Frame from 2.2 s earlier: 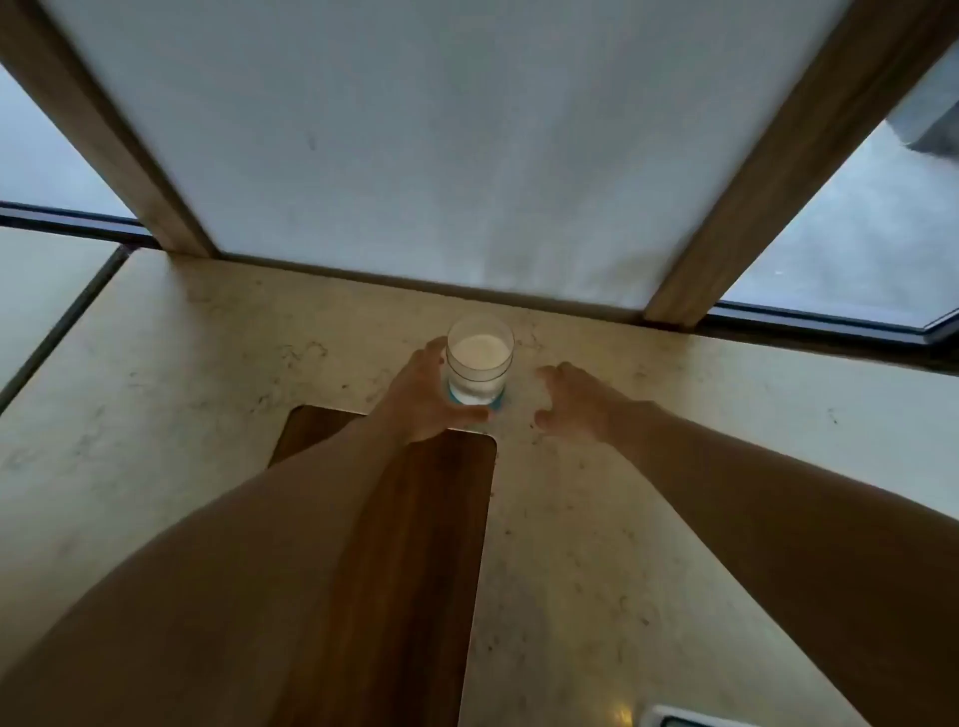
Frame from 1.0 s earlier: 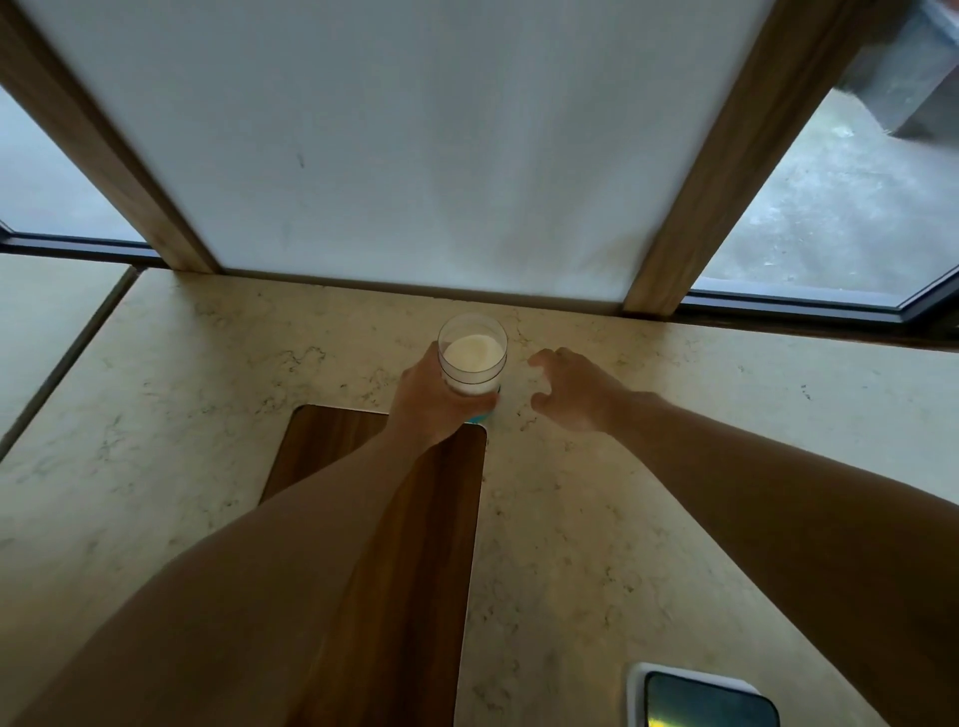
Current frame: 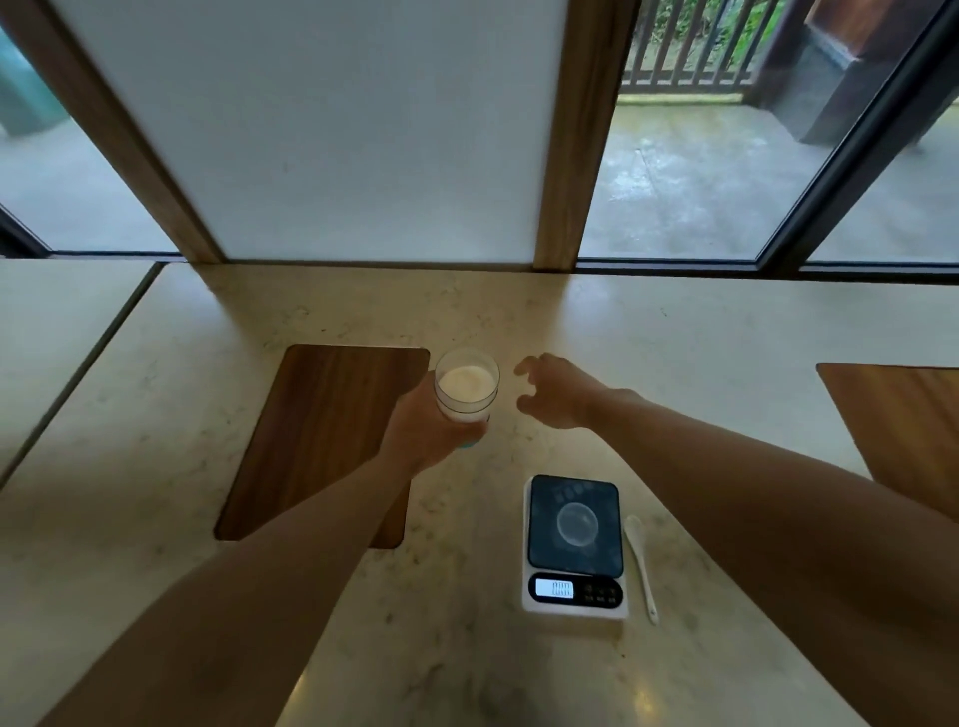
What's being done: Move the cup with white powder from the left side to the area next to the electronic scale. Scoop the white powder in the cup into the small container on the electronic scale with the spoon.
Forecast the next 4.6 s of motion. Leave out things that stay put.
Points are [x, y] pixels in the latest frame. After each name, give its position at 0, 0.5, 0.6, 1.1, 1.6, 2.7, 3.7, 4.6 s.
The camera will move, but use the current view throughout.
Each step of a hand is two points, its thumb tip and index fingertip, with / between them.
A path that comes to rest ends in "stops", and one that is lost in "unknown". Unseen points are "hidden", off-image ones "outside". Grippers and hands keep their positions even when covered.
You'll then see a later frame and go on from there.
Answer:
clear cup with blue base and white powder: [466, 393] [489, 465] [489, 478] [499, 519] [509, 537] [516, 512] [532, 514] [523, 531]
white plastic spoon: [640, 565] [640, 565] [640, 565] [640, 565] [641, 556] [598, 468] [553, 496] [546, 523]
left hand: [489, 423]/[467, 379] [516, 500]/[486, 447] [518, 515]/[487, 458] [524, 562]/[495, 496] [534, 581]/[506, 511] [537, 554]/[512, 492] [545, 554]/[524, 489] [534, 576]/[516, 510]
right hand: [518, 400]/[516, 367] [554, 478]/[550, 447] [564, 491]/[562, 461] [628, 549]/[633, 548] [649, 592]/[662, 619] [629, 508]/[628, 521] [587, 502]/[600, 507] [575, 517]/[593, 549]

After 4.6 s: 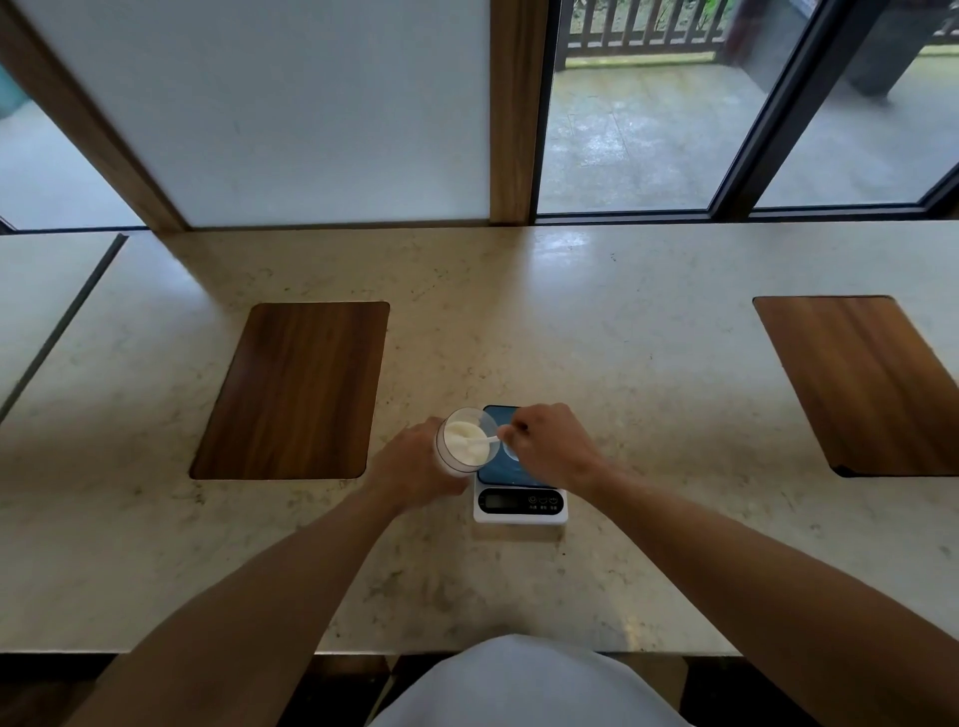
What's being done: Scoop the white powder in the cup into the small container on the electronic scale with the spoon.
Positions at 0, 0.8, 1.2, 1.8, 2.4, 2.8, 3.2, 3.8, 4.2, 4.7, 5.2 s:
clear cup with blue base and white powder: [465, 444] [462, 439] [457, 438] [445, 440] [440, 440] [441, 440] [443, 440] [443, 441] [444, 442] [448, 440] [459, 436]
white plastic spoon: [489, 439] [490, 430] [498, 412] [537, 417] [538, 426] [533, 424] [529, 423] [531, 420] [540, 417] [531, 401] [487, 425]
left hand: [474, 481]/[459, 427] [475, 471]/[457, 429] [474, 468]/[453, 425] [462, 472]/[440, 430] [458, 474]/[432, 427] [458, 475]/[433, 426] [459, 475]/[434, 428] [463, 475]/[438, 428] [462, 475]/[439, 429] [464, 473]/[447, 434] [473, 462]/[456, 424]
right hand: [506, 425]/[523, 452] [526, 414]/[528, 438] [537, 399]/[539, 429] [568, 413]/[570, 444] [573, 429]/[573, 455] [569, 428]/[571, 453] [562, 424]/[568, 450] [561, 421]/[570, 440] [561, 434]/[573, 440] [552, 405]/[556, 415] [504, 427]/[518, 432]

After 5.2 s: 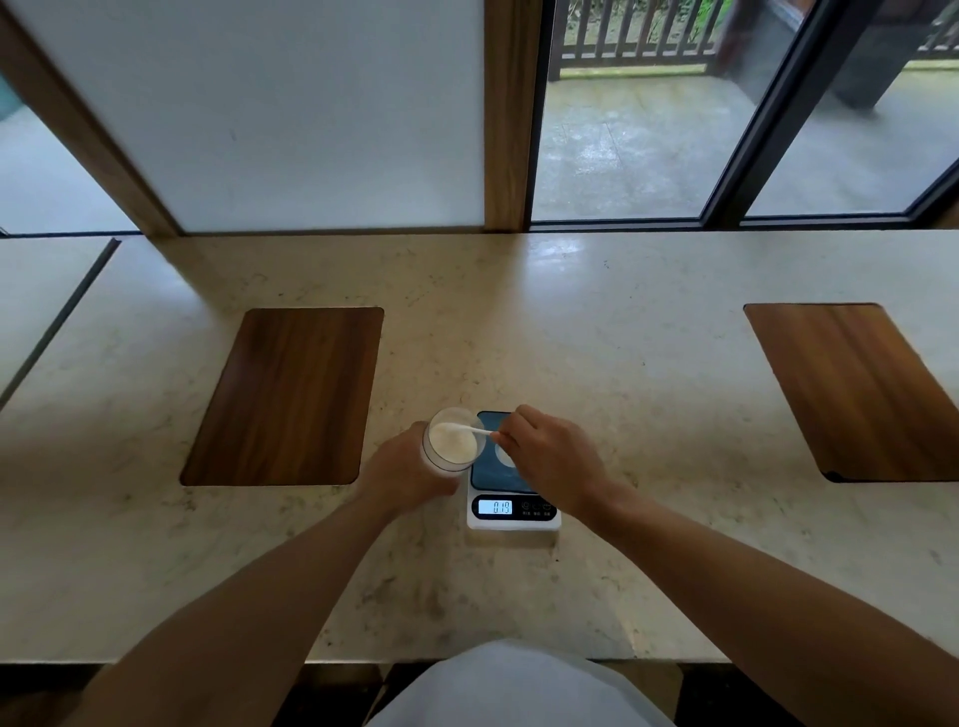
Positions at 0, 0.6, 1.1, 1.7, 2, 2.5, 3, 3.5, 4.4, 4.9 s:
white plastic spoon: [477, 430] [479, 437] [487, 448] [489, 444] [489, 436] [503, 415] [531, 429] [537, 444] stops
left hand: [466, 468]/[449, 430] [471, 480]/[457, 430] [471, 490]/[456, 431] [469, 488]/[454, 431] [469, 480]/[454, 433] [473, 466]/[456, 429] [453, 472]/[430, 430] stops
right hand: [496, 432]/[511, 437] [501, 438]/[510, 439] [501, 431]/[511, 453] [508, 427]/[511, 452] [516, 418]/[517, 444] [538, 396]/[537, 424] [561, 411]/[559, 438] [562, 429]/[561, 454] [561, 429]/[563, 448] [557, 427]/[561, 442]

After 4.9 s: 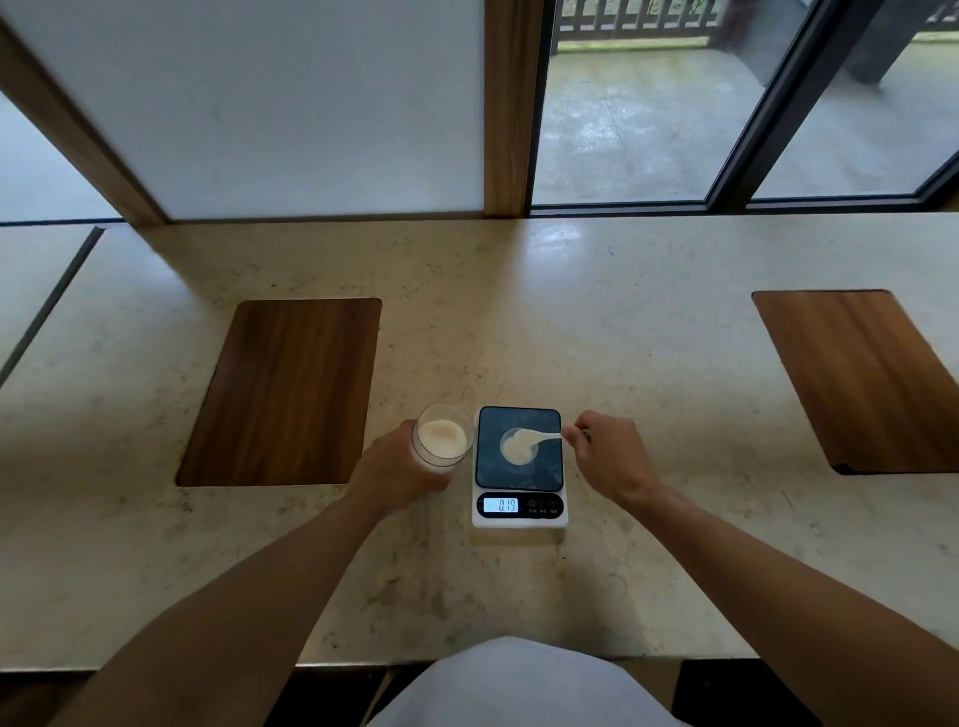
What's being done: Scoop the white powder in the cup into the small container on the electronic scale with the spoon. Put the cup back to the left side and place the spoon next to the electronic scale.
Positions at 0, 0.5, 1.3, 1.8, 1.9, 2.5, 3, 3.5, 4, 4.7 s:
clear cup with blue base and white powder: [441, 439] [441, 439] [431, 429] [421, 398] [415, 385] [378, 290] [359, 243] stops
white plastic spoon: [544, 436] [540, 434] [552, 390] [505, 364] [488, 352] [444, 297] [426, 275] [423, 278] [418, 287] [443, 305]
left hand: [457, 471]/[432, 429] [458, 471]/[433, 428] [456, 464]/[421, 420] [448, 426]/[413, 388] [442, 412]/[408, 375] [402, 311]/[371, 283] [383, 259]/[351, 237] [382, 257]/[352, 238] [376, 273]/[350, 251] [394, 310]/[363, 296]
right hand: [564, 424]/[568, 439] [555, 439]/[566, 446] [581, 405]/[559, 419] [518, 386]/[501, 389] [504, 378]/[489, 381] [453, 321]/[443, 323] [432, 295]/[426, 296] [433, 297]/[426, 296] [429, 304]/[422, 305] [451, 324]/[449, 326]

